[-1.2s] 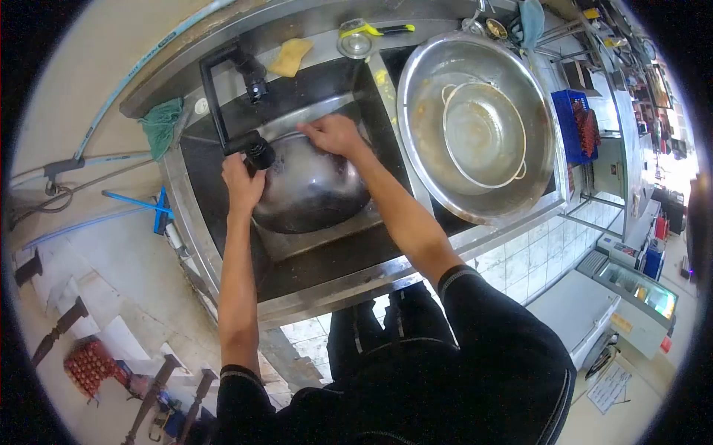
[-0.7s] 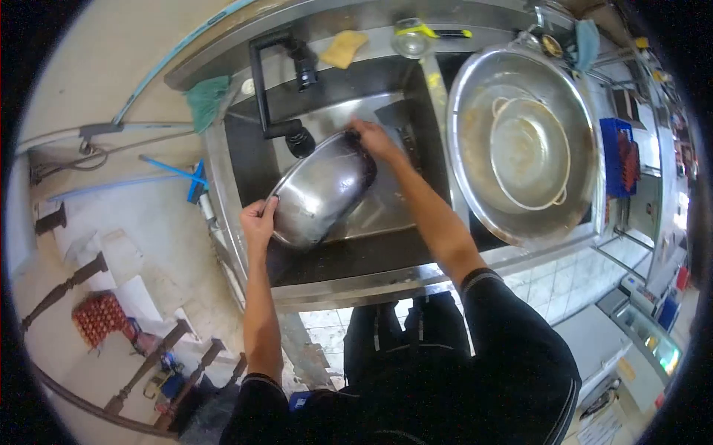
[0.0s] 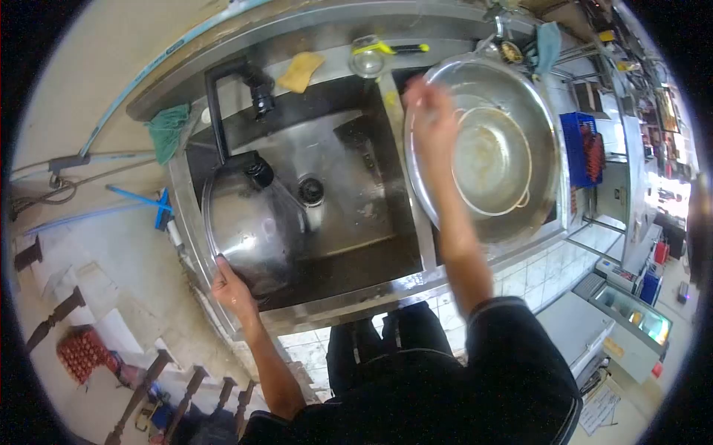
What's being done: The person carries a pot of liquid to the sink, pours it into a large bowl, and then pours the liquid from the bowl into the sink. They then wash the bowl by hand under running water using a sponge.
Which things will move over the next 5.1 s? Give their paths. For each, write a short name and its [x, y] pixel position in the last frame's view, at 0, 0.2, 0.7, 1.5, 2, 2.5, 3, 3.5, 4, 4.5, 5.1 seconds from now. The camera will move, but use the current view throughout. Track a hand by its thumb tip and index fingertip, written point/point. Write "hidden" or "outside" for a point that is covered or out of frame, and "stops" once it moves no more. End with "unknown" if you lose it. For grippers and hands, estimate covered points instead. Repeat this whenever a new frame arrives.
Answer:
stainless steel pot with dark base: [252, 225] [249, 229] [265, 237] [300, 214] [320, 200] [309, 215] [296, 207] [313, 209] [289, 207] [305, 220] [311, 215]
left hand: [220, 259]/[239, 269] [222, 267]/[238, 274] [240, 271]/[251, 293] [236, 186]/[249, 194] [263, 155]/[265, 154] [267, 193]/[256, 177] [326, 202]/[324, 178] [252, 176]/[261, 173] [322, 199]/[311, 174] [263, 172]/[275, 174] [268, 166]/[276, 160]
right hand: [409, 96]/[417, 87] [513, 9]/[533, 5] [483, 6]/outside [357, 204]/[347, 217] [357, 225]/[348, 226] [364, 235]/[359, 229] [354, 217]/[354, 213] [371, 217]/[368, 215] [331, 192]/[333, 192] [344, 218]/[346, 218] [336, 213]/[345, 213]

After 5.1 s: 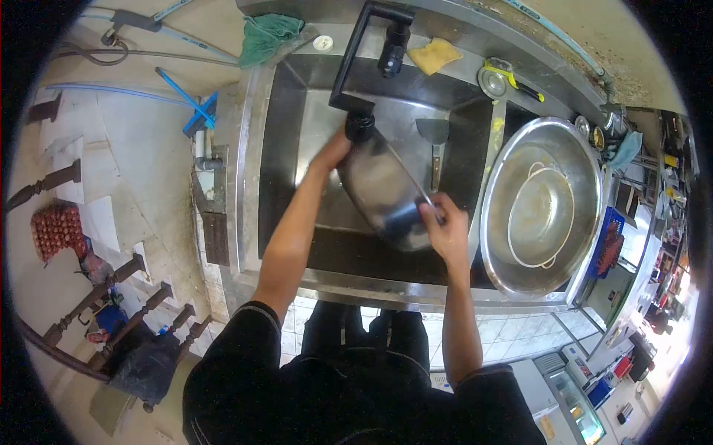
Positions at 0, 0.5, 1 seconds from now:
stainless steel pot with dark base: [387, 191] [378, 201] [375, 200]
left hand: [362, 123]/[365, 121] [374, 137]/[374, 136] [356, 135]/[364, 139]
right hand: [422, 204]/[427, 207] [403, 232]/[413, 236] [409, 225]/[414, 224]

